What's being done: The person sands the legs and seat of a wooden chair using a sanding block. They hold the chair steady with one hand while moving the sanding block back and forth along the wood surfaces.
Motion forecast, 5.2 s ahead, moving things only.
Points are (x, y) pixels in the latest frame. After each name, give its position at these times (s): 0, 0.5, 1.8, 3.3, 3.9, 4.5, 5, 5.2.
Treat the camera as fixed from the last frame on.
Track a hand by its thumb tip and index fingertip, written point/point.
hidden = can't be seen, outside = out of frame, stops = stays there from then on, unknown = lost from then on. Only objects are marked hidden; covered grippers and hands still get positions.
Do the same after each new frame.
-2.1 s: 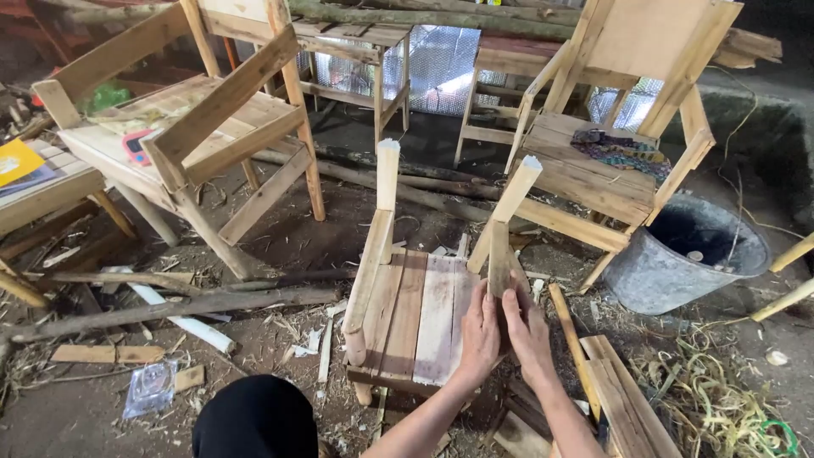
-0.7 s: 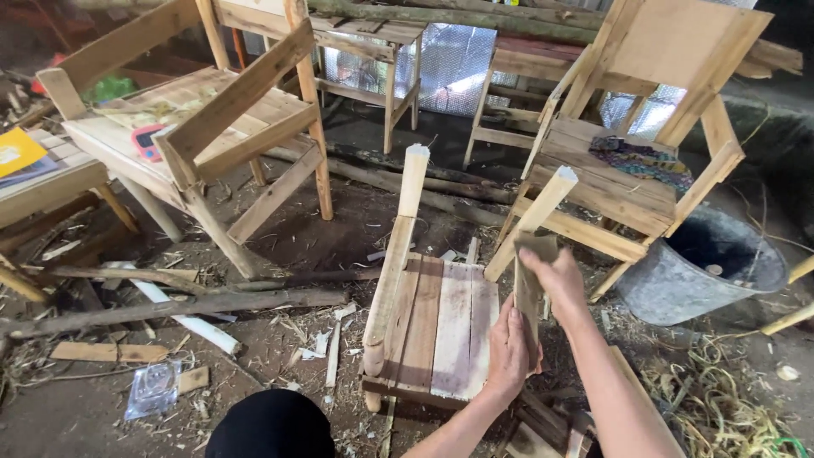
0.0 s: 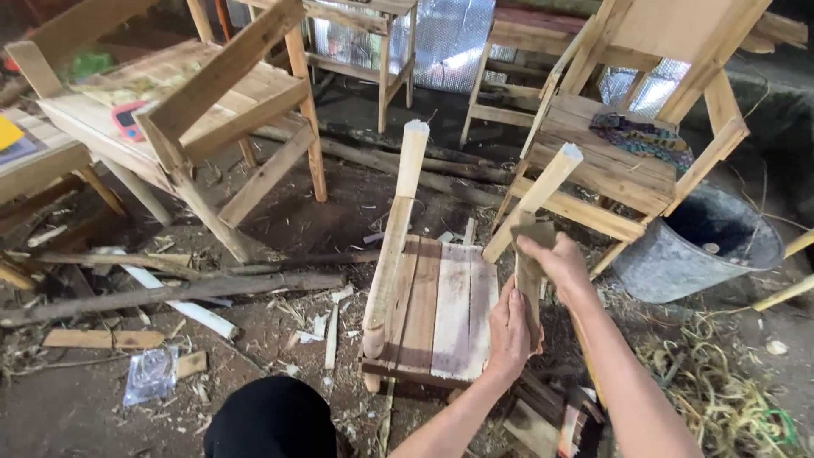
brown piece of sandpaper: (533, 238) (535, 223) (533, 225) (542, 282) (546, 287) (537, 294) (534, 294) (536, 274)
left hand: (516, 290)/(522, 271) (518, 294)/(521, 277) (523, 294)/(531, 319) (512, 291)/(528, 314) (525, 207)/(553, 219) (528, 219)/(531, 210) (527, 219)/(534, 222) (532, 220)/(538, 225)
right hand: (520, 245)/(534, 242) (523, 229)/(534, 231) (522, 225)/(555, 225) (529, 285)/(545, 285) (524, 286)/(550, 293) (517, 296)/(556, 278) (511, 296)/(550, 284) (524, 274)/(556, 279)

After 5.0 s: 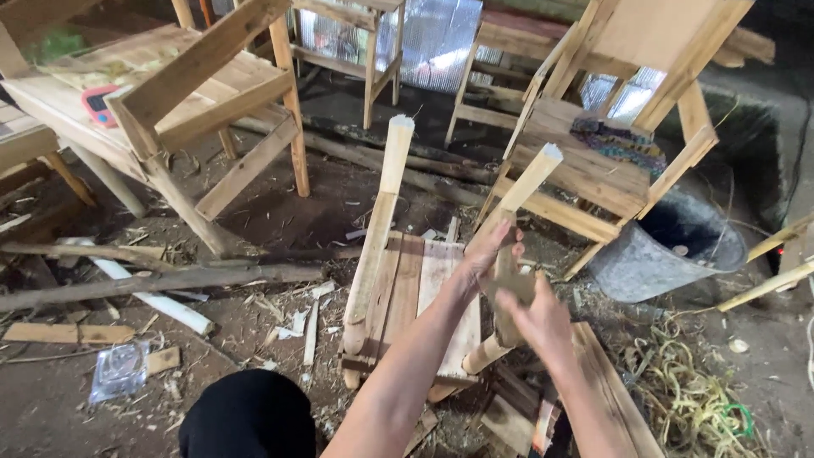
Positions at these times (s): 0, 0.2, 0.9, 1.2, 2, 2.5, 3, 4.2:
brown piece of sandpaper: (514, 291) (516, 273) (514, 267) (516, 282) (522, 294) (524, 297) (521, 295) (515, 242)
right hand: (491, 293)/(529, 282) (505, 272)/(535, 278) (500, 268)/(530, 268) (497, 285)/(526, 285) (504, 279)/(528, 280) (505, 286)/(531, 293) (502, 281)/(519, 295) (514, 221)/(515, 232)

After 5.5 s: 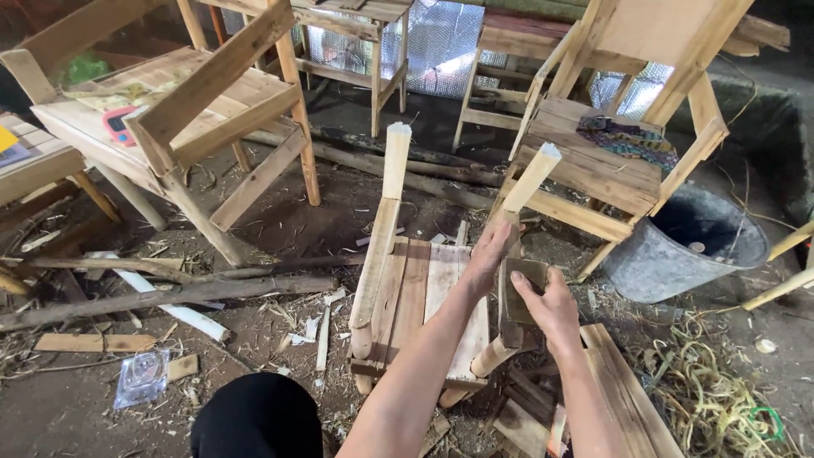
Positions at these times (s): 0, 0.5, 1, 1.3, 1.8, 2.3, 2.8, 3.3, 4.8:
brown piece of sandpaper: (525, 280) (531, 269) (529, 289) (534, 269) (533, 283) (527, 309) (527, 288) (532, 268) (584, 375)
left hand: (511, 221)/(513, 212) (515, 222)/(529, 228) (511, 219)/(529, 227) (516, 224)/(528, 228) (513, 222)/(525, 225) (514, 221)/(517, 223) (519, 222)/(520, 225) (515, 225)/(519, 227) (505, 229)/(510, 218)
right hand: (511, 273)/(534, 275) (503, 266)/(538, 257) (499, 286)/(538, 280) (509, 264)/(541, 263) (508, 279)/(545, 278) (506, 305)/(545, 302) (497, 289)/(534, 282) (513, 265)/(544, 265) (576, 379)/(581, 373)

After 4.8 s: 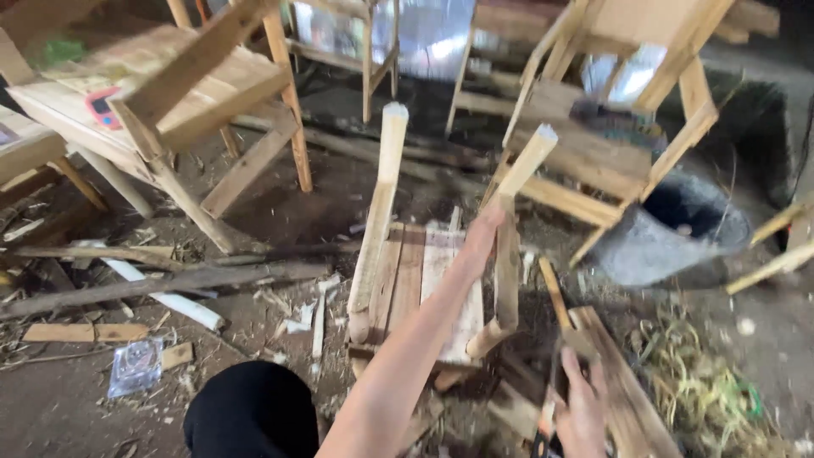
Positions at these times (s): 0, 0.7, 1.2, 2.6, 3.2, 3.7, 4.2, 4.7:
brown piece of sandpaper: (576, 351) (527, 280) (506, 226) (525, 205) (525, 211) (525, 205) (520, 216) (523, 205)
left hand: (501, 210)/(505, 199) (499, 292)/(519, 305) (503, 298)/(507, 300) (505, 297)/(511, 301) (509, 298)/(517, 300) (512, 297)/(517, 303) stops
right hand: (569, 355)/(573, 350) (512, 283)/(548, 264) (496, 230)/(507, 226) (519, 203)/(522, 206) (517, 211)/(519, 207) (516, 205)/(520, 206) (512, 214)/(520, 215) (517, 203)/(527, 207)

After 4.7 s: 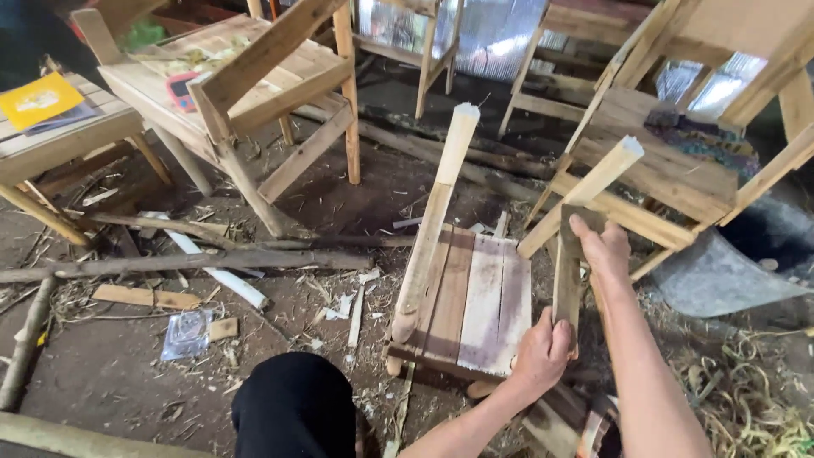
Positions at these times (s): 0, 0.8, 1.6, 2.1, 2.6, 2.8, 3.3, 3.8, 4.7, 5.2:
brown piece of sandpaper: (581, 225) (584, 227) (583, 225) (576, 226) (577, 227) (572, 248) (571, 247) (572, 252) (624, 303) (675, 305)
left hand: (562, 325)/(564, 333) (562, 325)/(565, 334) (562, 325)/(565, 335) (562, 326)/(566, 336) (561, 323)/(564, 334) (561, 322)/(563, 330) (563, 324)/(564, 332) (561, 323)/(566, 329) (557, 323)/(562, 328) (588, 280)/(576, 261)
right hand: (575, 223)/(585, 228) (576, 222)/(582, 226) (575, 223)/(582, 221) (571, 219)/(596, 227) (572, 223)/(588, 232) (567, 246)/(591, 256) (566, 242)/(588, 246) (567, 242)/(586, 249) (619, 294)/(623, 281) (662, 282)/(667, 282)

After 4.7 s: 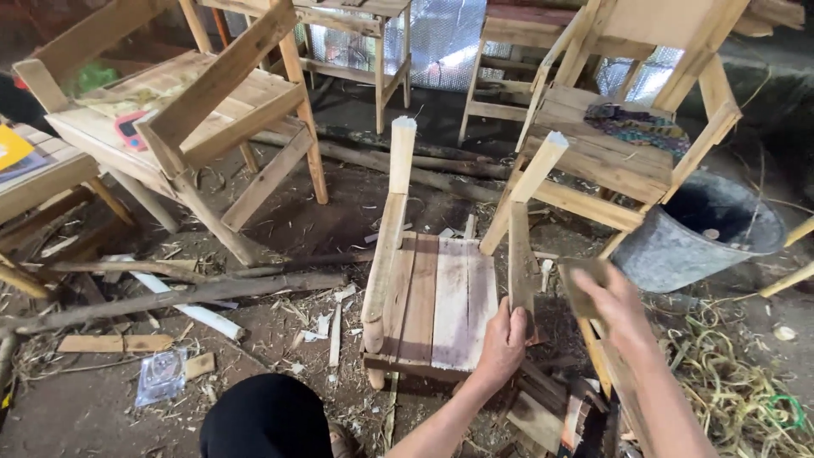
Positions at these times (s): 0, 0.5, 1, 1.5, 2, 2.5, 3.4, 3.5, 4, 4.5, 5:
brown piece of sandpaper: (582, 284) (626, 279) (639, 273) (585, 276) (524, 271) (548, 290) (536, 261) (534, 261) (535, 267) (529, 249) (527, 242)
left hand: (521, 311)/(527, 315) (544, 267)/(534, 250) (481, 214)/(498, 223) (580, 288)/(540, 236) (501, 288)/(507, 276) (500, 273)/(537, 301) (559, 297)/(523, 264) (537, 295)/(537, 278) (546, 296)/(538, 274) (540, 294)/(531, 276) (538, 295)/(526, 270)
right hand: (576, 276)/(580, 263) (611, 260)/(618, 259) (627, 257)/(634, 261) (588, 272)/(608, 235) (572, 291)/(584, 240) (558, 291)/(563, 273) (567, 273)/(558, 249) (557, 280)/(551, 250) (558, 278)/(527, 245) (562, 257)/(523, 225) (562, 251)/(522, 220)

